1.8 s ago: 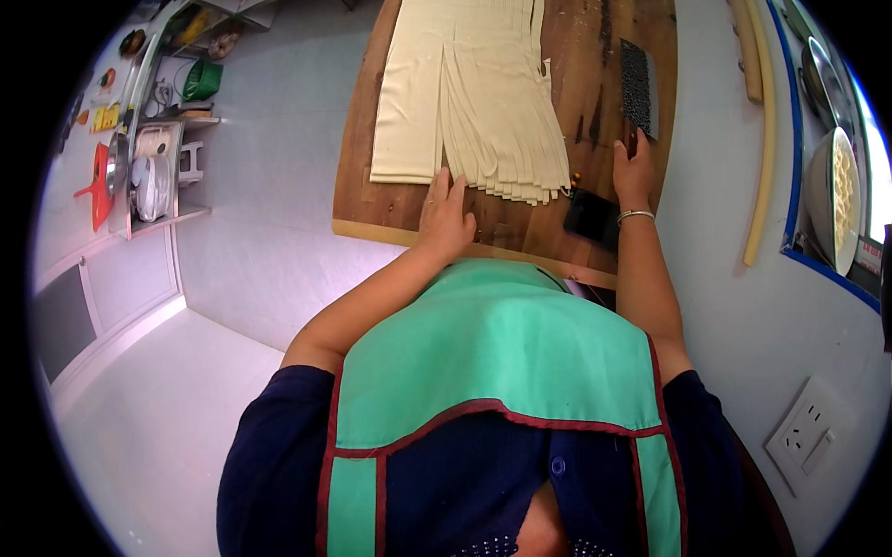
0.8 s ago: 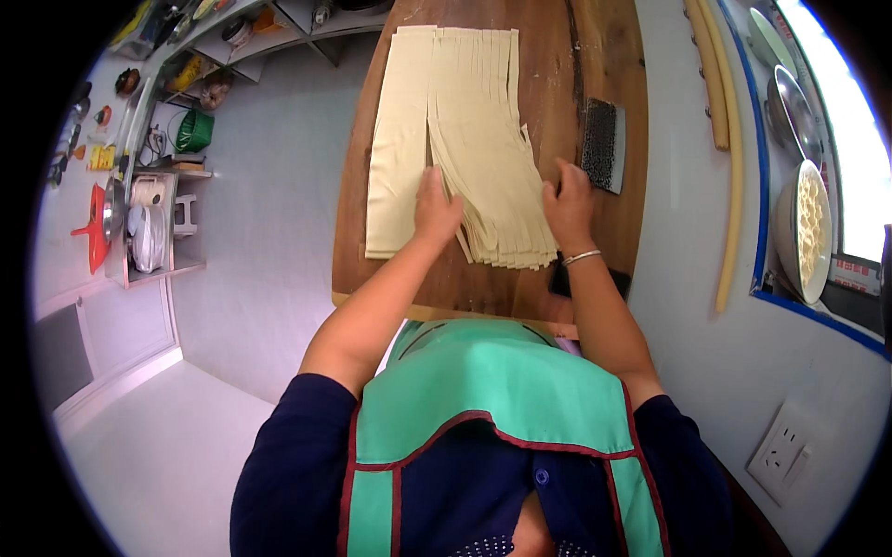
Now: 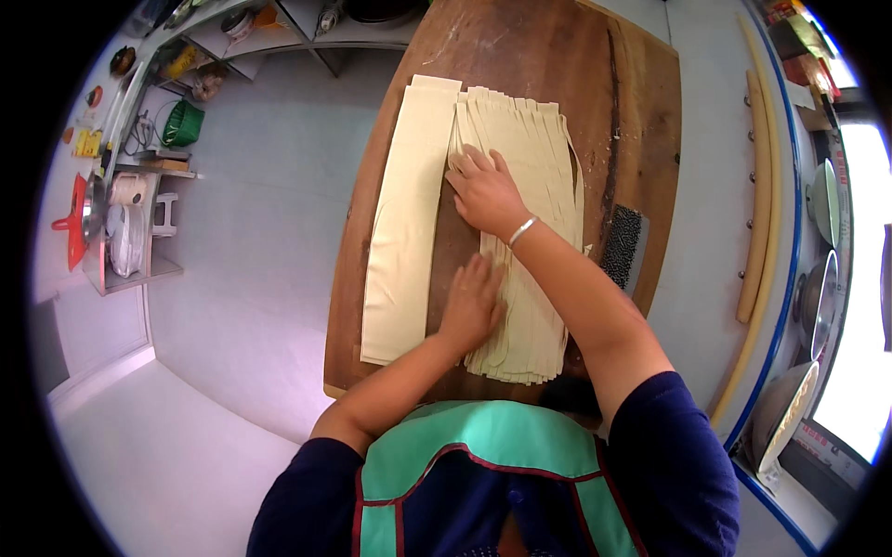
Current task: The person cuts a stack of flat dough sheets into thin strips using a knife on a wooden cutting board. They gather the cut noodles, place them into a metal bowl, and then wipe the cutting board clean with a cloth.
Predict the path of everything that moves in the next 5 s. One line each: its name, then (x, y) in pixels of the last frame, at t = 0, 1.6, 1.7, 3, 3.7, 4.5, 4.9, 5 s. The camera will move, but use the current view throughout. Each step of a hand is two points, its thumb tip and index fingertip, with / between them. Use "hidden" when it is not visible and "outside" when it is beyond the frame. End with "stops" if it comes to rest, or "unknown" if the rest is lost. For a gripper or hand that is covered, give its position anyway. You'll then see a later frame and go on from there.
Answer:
cleaver with wooden handle: (623, 251) (443, 358) (430, 362) (421, 303) (430, 217) (447, 126) (465, 86) (465, 87)
long stack of dough sheets: (407, 220) (427, 207) (427, 206) (409, 184) (400, 203) (408, 228) (428, 239) (428, 233)
left hand: (498, 303)/(499, 266) (396, 283)/(396, 256) (400, 280)/(400, 252) (421, 247)/(424, 220) (431, 200)/(433, 168) (445, 124)/(448, 98) (455, 112)/(457, 88) (450, 105)/(452, 82)
right hand: (466, 191)/(459, 173) (425, 404)/(440, 377) (417, 407)/(431, 380) (411, 383)/(421, 359) (417, 308)/(427, 287) (429, 198)/(437, 190) (450, 140)/(443, 149) (447, 153)/(443, 160)

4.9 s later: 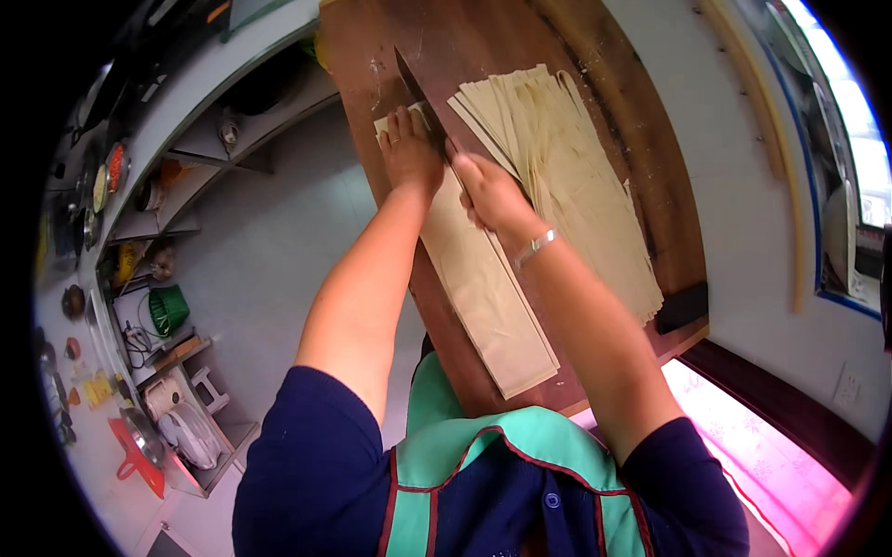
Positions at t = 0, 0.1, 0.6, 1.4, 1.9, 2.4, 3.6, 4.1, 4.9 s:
cleaver with wooden handle: (424, 106) (428, 109) (530, 359) (536, 338) (509, 282) (475, 229) (556, 275) (539, 335) (528, 333)
long stack of dough sheets: (467, 258) (466, 259) (477, 278) (472, 263) (454, 251) (444, 254) (469, 264) stops
left hand: (424, 135)/(409, 112) (419, 132)/(403, 110) (507, 305)/(499, 291) (508, 302)/(494, 275) (476, 247)/(462, 221) (451, 189)/(423, 165) (451, 286)/(434, 257) (481, 311)/(467, 287) (496, 349)/(476, 329)
right hand: (458, 166)/(451, 177) (468, 179)/(461, 187) (556, 421)/(553, 396) (559, 395)/(553, 368) (541, 354)/(533, 330) (514, 305)/(505, 282) (569, 344)/(564, 322) (554, 390)/(555, 365) (550, 390)/(547, 365)

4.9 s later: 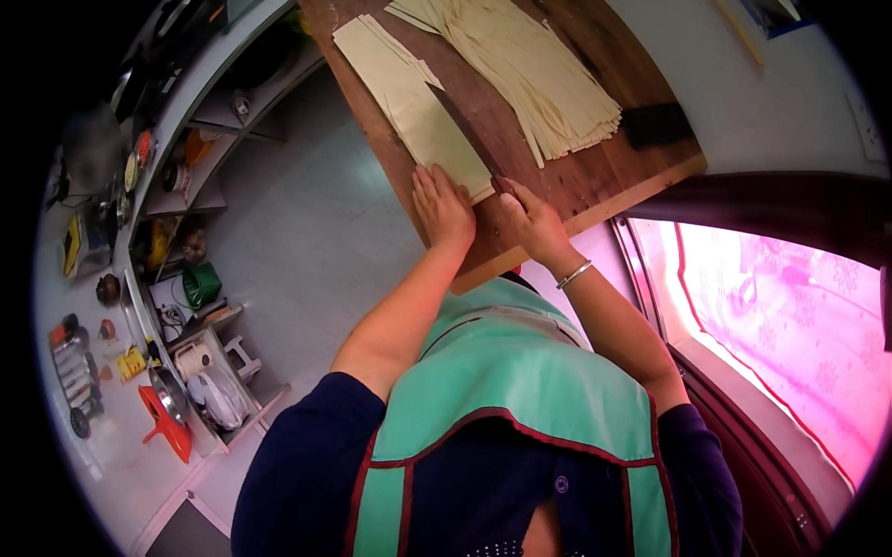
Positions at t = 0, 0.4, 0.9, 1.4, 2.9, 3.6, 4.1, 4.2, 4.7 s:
cleaver with wooden handle: (467, 136) (475, 136) (468, 154) (468, 149) (377, 43) (396, 100) (465, 161) (469, 163) (444, 123)
left hand: (459, 188)/(433, 165) (455, 197)/(439, 179) (451, 128)/(431, 107) (444, 131)/(427, 114) (378, 47)/(360, 36) (391, 84)/(379, 70) (447, 131)/(425, 110) stops
right hand: (506, 198)/(506, 184) (512, 196)/(511, 181) (512, 226)/(511, 207) (511, 215)/(507, 198) (404, 76)/(410, 77) (441, 154)/(445, 139) (518, 241)/(514, 224) (520, 242)/(516, 224) (490, 186)/(486, 174)

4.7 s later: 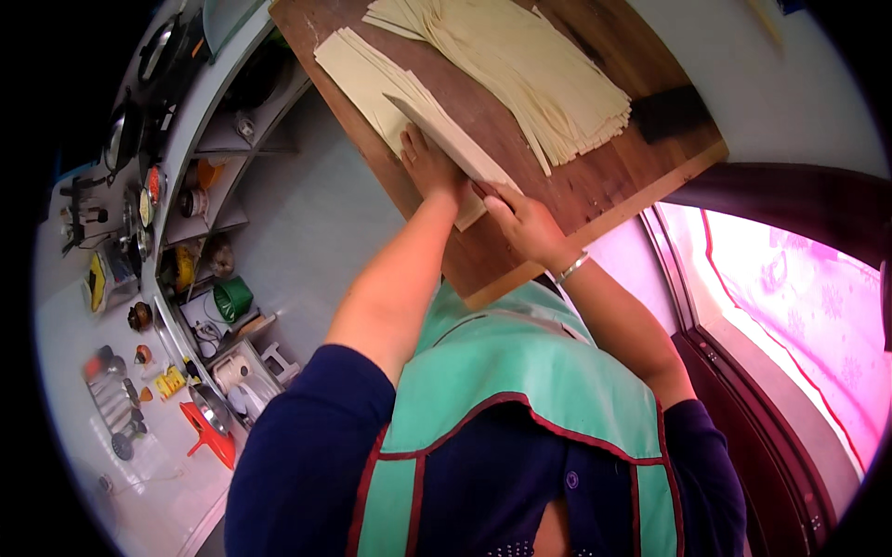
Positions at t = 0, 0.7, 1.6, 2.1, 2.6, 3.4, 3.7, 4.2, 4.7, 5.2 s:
cleaver with wooden handle: (436, 142) (385, 97) (327, 39) (400, 140) (459, 184) (423, 139) (400, 118) (362, 80) (325, 47) (389, 101)
left hand: (446, 142)/(419, 122) (396, 89)/(361, 72) (356, 57)/(336, 46) (401, 108)/(383, 93) (452, 149)/(422, 127) (418, 120)/(389, 100) (398, 100)/(369, 82) (367, 70)/(341, 59) (348, 59)/(332, 49) (351, 94)/(350, 83)
right hand: (493, 205)/(488, 189) (430, 142)/(433, 134) (348, 56)/(359, 64) (450, 209)/(455, 187) (518, 257)/(516, 234) (474, 196)/(472, 178) (449, 167)/(451, 153) (398, 117)/(406, 110) (353, 68)/(362, 70) (433, 165)/(438, 148)

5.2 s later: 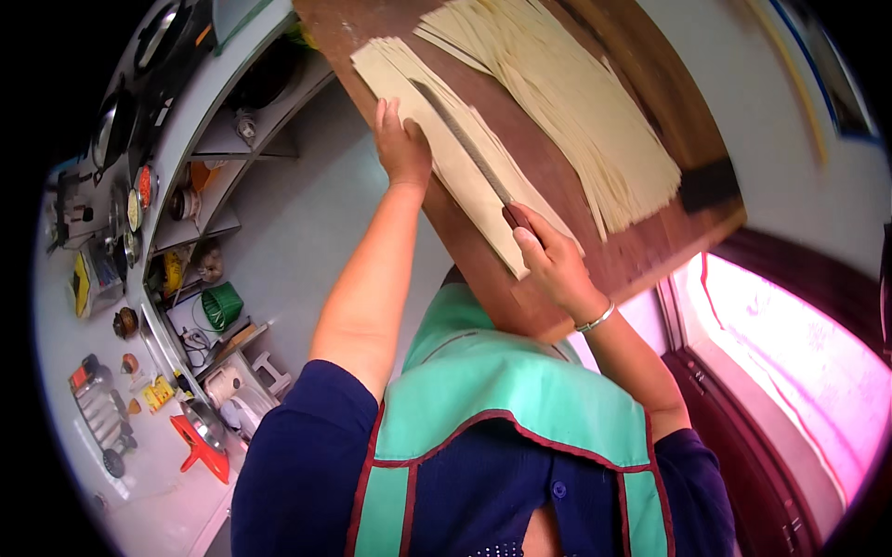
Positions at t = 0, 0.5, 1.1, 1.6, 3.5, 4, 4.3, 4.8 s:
cleaver with wooden handle: (468, 146) (521, 241) (527, 237) (501, 200) (413, 111) (511, 234) (523, 241) (488, 195)
left hand: (405, 119)/(402, 105) (494, 189)/(469, 168) (497, 191)/(462, 169) (496, 193)/(462, 169) (393, 100)/(380, 84) (490, 182)/(464, 159) (491, 183)/(462, 162) (479, 182)/(450, 159)
right hand: (518, 231)/(515, 207) (565, 318)/(560, 289) (575, 313)/(568, 287) (553, 275)/(546, 251) (462, 184)/(463, 166) (558, 315)/(556, 287) (569, 314)/(565, 286) (537, 267)/(534, 241)

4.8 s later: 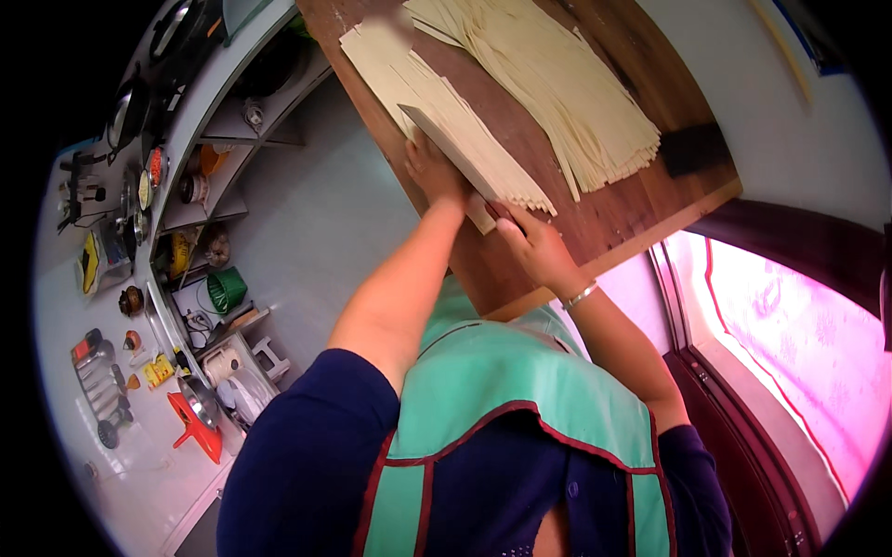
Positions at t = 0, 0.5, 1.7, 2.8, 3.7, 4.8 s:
cleaver with wooden handle: (452, 155) (418, 121) (356, 41) (456, 168) (381, 75) (388, 88)
long stack of dough sheets: (443, 127) (435, 124) (426, 118) (441, 125) (433, 112) (432, 112)
left hand: (456, 152)/(427, 132) (417, 97)/(385, 78) (365, 62)/(354, 51) (458, 150)/(427, 129) (416, 86)/(384, 67) (382, 91)/(370, 80)
right hand: (501, 224)/(502, 201) (468, 180)/(468, 166) (383, 73)/(390, 73) (506, 239)/(505, 217) (420, 126)/(425, 115) (430, 152)/(434, 138)

